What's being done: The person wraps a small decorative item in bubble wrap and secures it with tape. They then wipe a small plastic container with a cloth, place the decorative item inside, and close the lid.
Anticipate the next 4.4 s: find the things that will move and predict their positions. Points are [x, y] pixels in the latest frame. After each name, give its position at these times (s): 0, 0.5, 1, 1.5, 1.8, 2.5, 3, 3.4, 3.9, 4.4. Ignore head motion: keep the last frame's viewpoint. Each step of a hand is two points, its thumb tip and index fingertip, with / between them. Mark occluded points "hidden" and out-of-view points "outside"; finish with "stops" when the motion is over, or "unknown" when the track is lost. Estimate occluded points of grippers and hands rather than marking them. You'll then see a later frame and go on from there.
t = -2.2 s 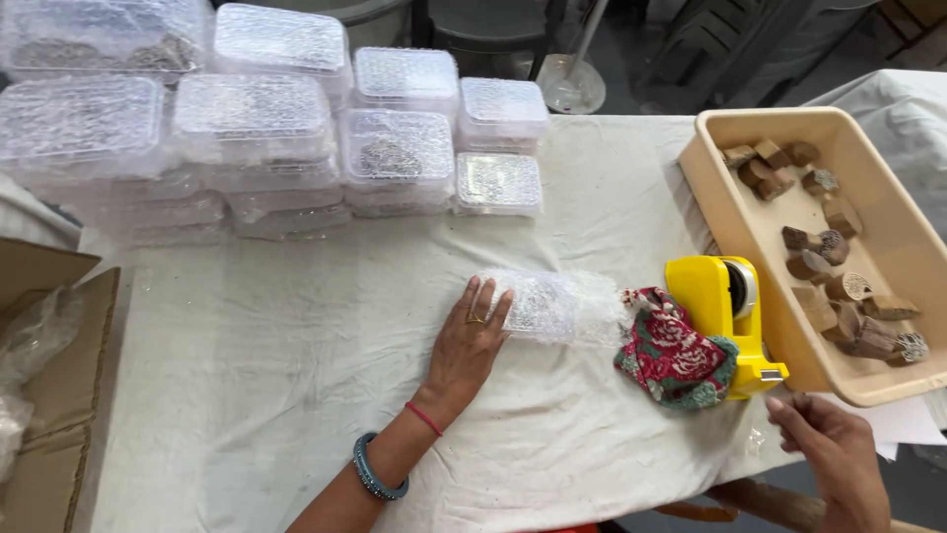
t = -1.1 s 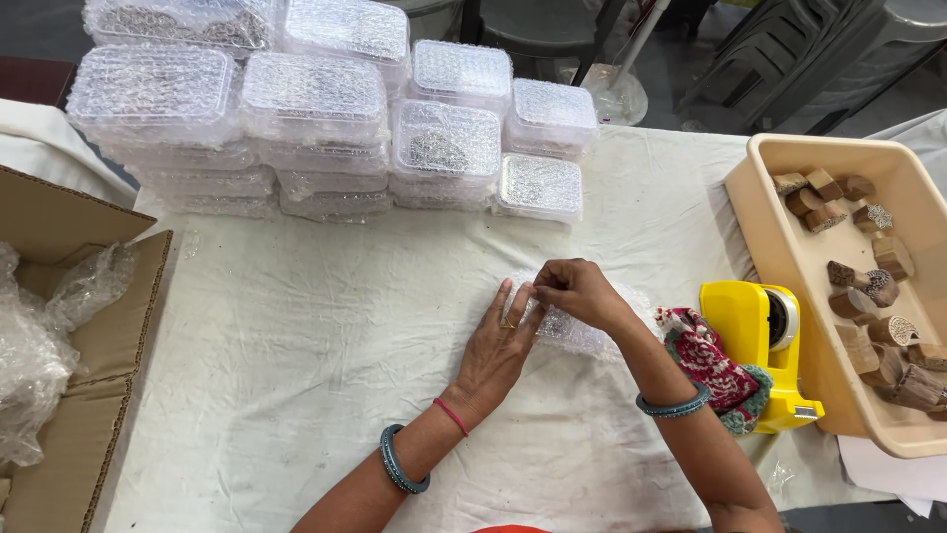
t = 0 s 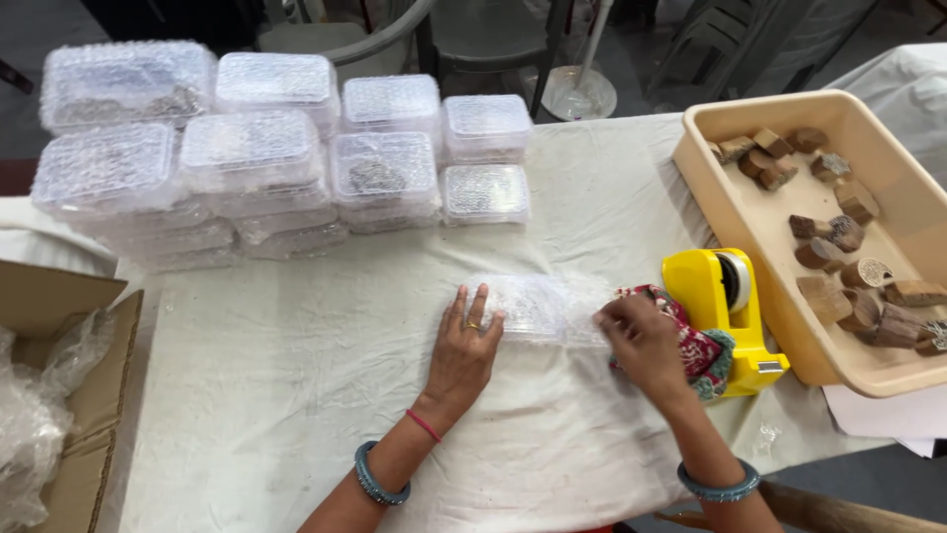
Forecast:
left hand: [487, 333]/[500, 312] [505, 317]/[500, 284] [560, 336]/[564, 295] [560, 343]/[565, 296] [562, 337]/[564, 296] [557, 310]/[569, 285] [559, 312]/[571, 285] [564, 312]/[571, 284] [564, 312]/[574, 269] [548, 311]/[561, 254]
right hand: [598, 318]/[607, 314] [626, 326]/[637, 309] [592, 304]/[603, 270] [567, 303]/[572, 254] [571, 298]/[574, 280] [583, 358]/[585, 337] [569, 326]/[576, 314] [568, 321]/[601, 276] [574, 305]/[582, 296] [580, 302]/[570, 283]

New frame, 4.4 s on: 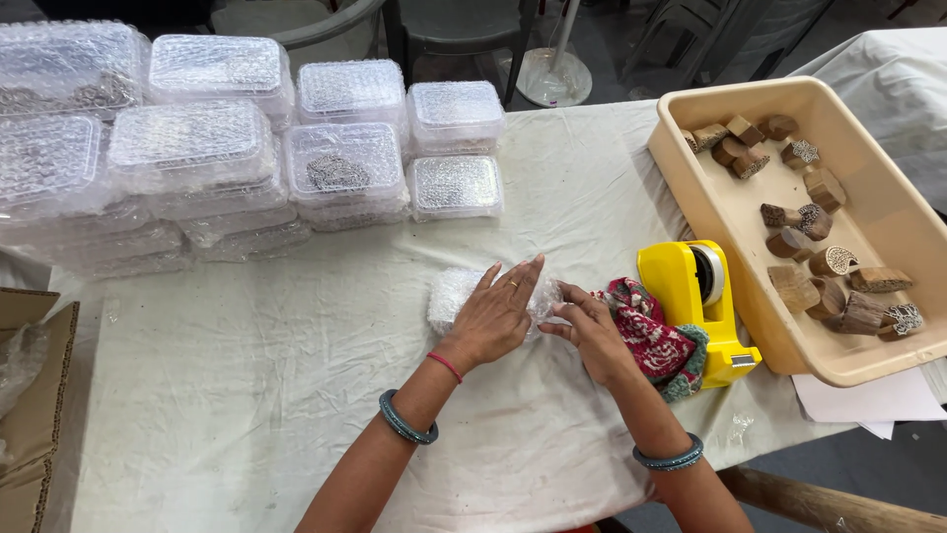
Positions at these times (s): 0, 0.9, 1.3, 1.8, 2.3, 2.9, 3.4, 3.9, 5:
left hand: [525, 315]/[538, 257] [532, 318]/[533, 286] [529, 319]/[532, 282] [510, 355]/[518, 324] [518, 361]/[520, 320] [516, 348]/[516, 319] [521, 356]/[518, 322] [526, 353]/[520, 315] [539, 361]/[526, 308]
right hand: [558, 305]/[548, 285] [550, 306]/[550, 282] [548, 326]/[537, 299] [533, 326]/[521, 311] [527, 317]/[524, 280] [524, 309]/[517, 285] [518, 302]/[507, 271] [521, 298]/[500, 267] [553, 321]/[549, 287]

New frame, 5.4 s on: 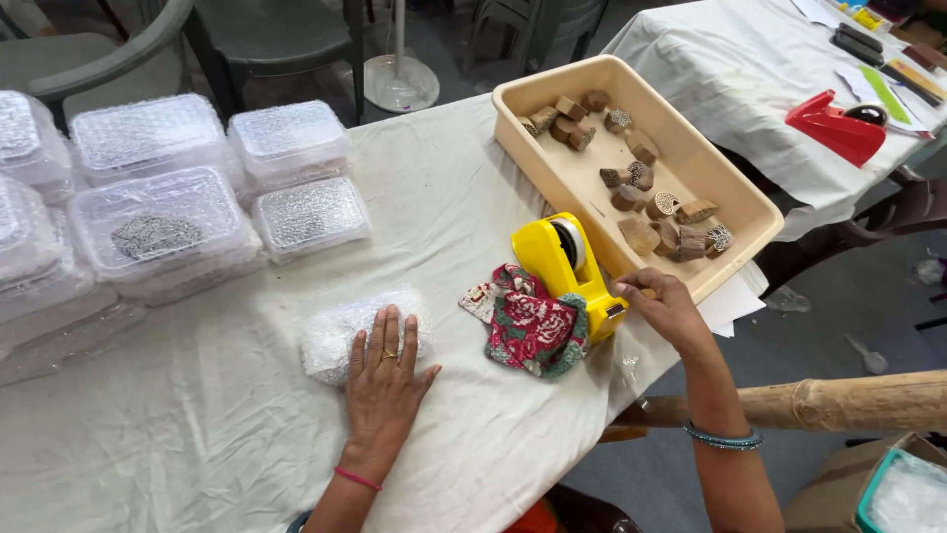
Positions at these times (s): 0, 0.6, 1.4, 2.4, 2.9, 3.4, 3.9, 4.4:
strip of clear tape: hidden [607, 273] [617, 324] [428, 316] [408, 311] hidden hidden hidden
right hand: [620, 288]/[621, 282] [620, 289]/[621, 290] [622, 326]/[624, 337] [431, 312]/[429, 309] [417, 313]/[409, 308] [411, 306]/[401, 289] [413, 303]/[427, 277] [434, 299]/[421, 277]

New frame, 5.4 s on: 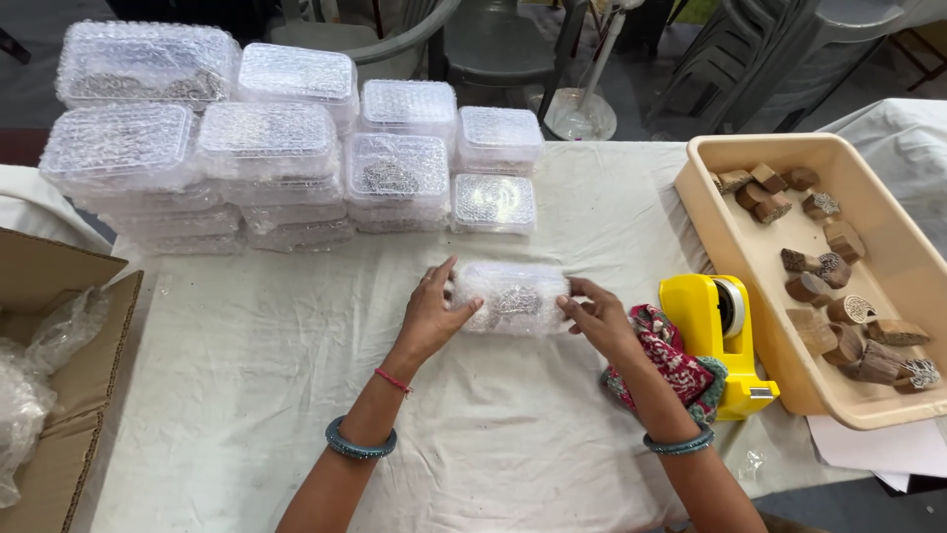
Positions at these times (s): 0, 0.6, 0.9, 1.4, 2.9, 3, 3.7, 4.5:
small bubble-wrapped plastic container: [509, 298] [503, 309] [495, 305] [517, 279] [502, 173] stops
left hand: [483, 301]/[454, 256] [456, 329]/[451, 321] [457, 322]/[438, 285] [471, 284]/[457, 255] [482, 297]/[482, 276] [481, 298]/[482, 278] [481, 303]/[482, 282] [482, 308]/[484, 287]
right hand: [559, 300]/[562, 283] [557, 318]/[558, 296] [539, 327]/[549, 295] [562, 288]/[565, 275] [533, 180]/[548, 167] [530, 183]/[543, 175] [511, 194]/[519, 167] [498, 217]/[472, 184]

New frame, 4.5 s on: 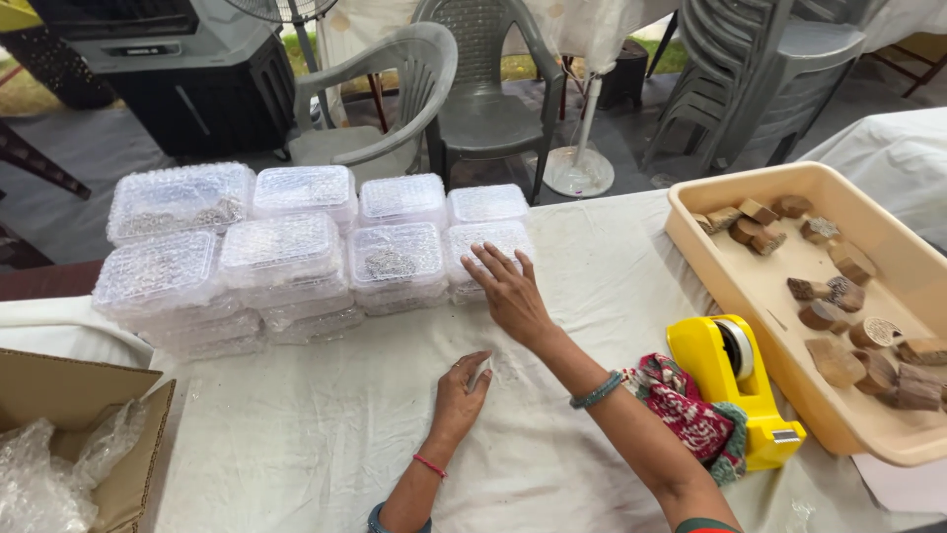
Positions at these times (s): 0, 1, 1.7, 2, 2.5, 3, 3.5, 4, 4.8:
red and green floral cloth: [688, 415] [688, 415] [688, 415] [688, 415] [688, 415] [688, 415] [636, 413] [502, 415] [522, 409]
paisley carved wooden block: [899, 383] [899, 383] [899, 383] [893, 365] [771, 352] [533, 410] [509, 400] [487, 406] [487, 405]
left hand: [489, 373]/[489, 352] [484, 380]/[487, 360] [481, 387]/[486, 368] [483, 387]/[488, 368] [522, 395]/[517, 363] [511, 385]/[547, 392] [492, 376]/[525, 382] [483, 391]/[505, 383] [475, 373]/[499, 382]
right hand: [493, 285]/[465, 258] [887, 336]/[889, 330] [876, 330]/[882, 307] [837, 372]/[863, 351] [771, 373]/[779, 337] [584, 410]/[578, 374] [649, 402]/[635, 371] [505, 409]/[501, 396] [532, 385]/[526, 374]

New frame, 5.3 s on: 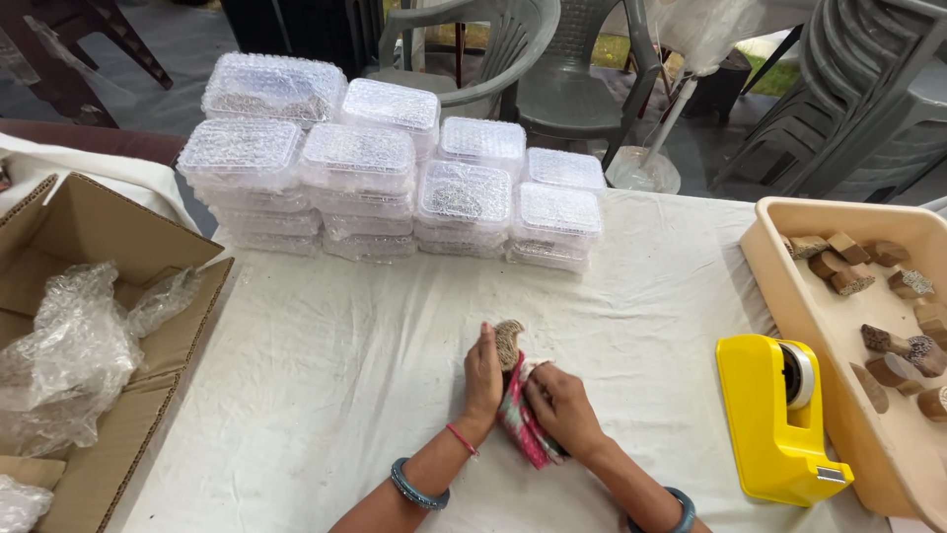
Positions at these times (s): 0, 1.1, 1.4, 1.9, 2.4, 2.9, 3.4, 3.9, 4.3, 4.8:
red and green floral cloth: [525, 415] [561, 361] [563, 358] [557, 386] [555, 369] [557, 367] [556, 364] [561, 355] [565, 351] [555, 358]
paisley carved wooden block: [506, 345] [531, 350] [522, 355] [533, 333] [537, 343] [528, 341] [533, 333] stops
left hand: [485, 327]/[513, 337] [538, 366]/[532, 335] [533, 364]/[523, 350] [524, 334]/[518, 332] [528, 337]/[548, 345] [526, 340]/[521, 320] [527, 339]/[528, 343] [530, 342]/[536, 339] [535, 346]/[522, 330] [537, 354]/[532, 338]
right hand: [536, 373]/[539, 379] [564, 342]/[564, 329] [541, 371]/[533, 353] [559, 353]/[557, 349] [536, 369]/[552, 336] [551, 355]/[572, 336] [552, 362]/[562, 339] [572, 350]/[569, 327] [577, 341]/[578, 323] [554, 352]/[554, 335]

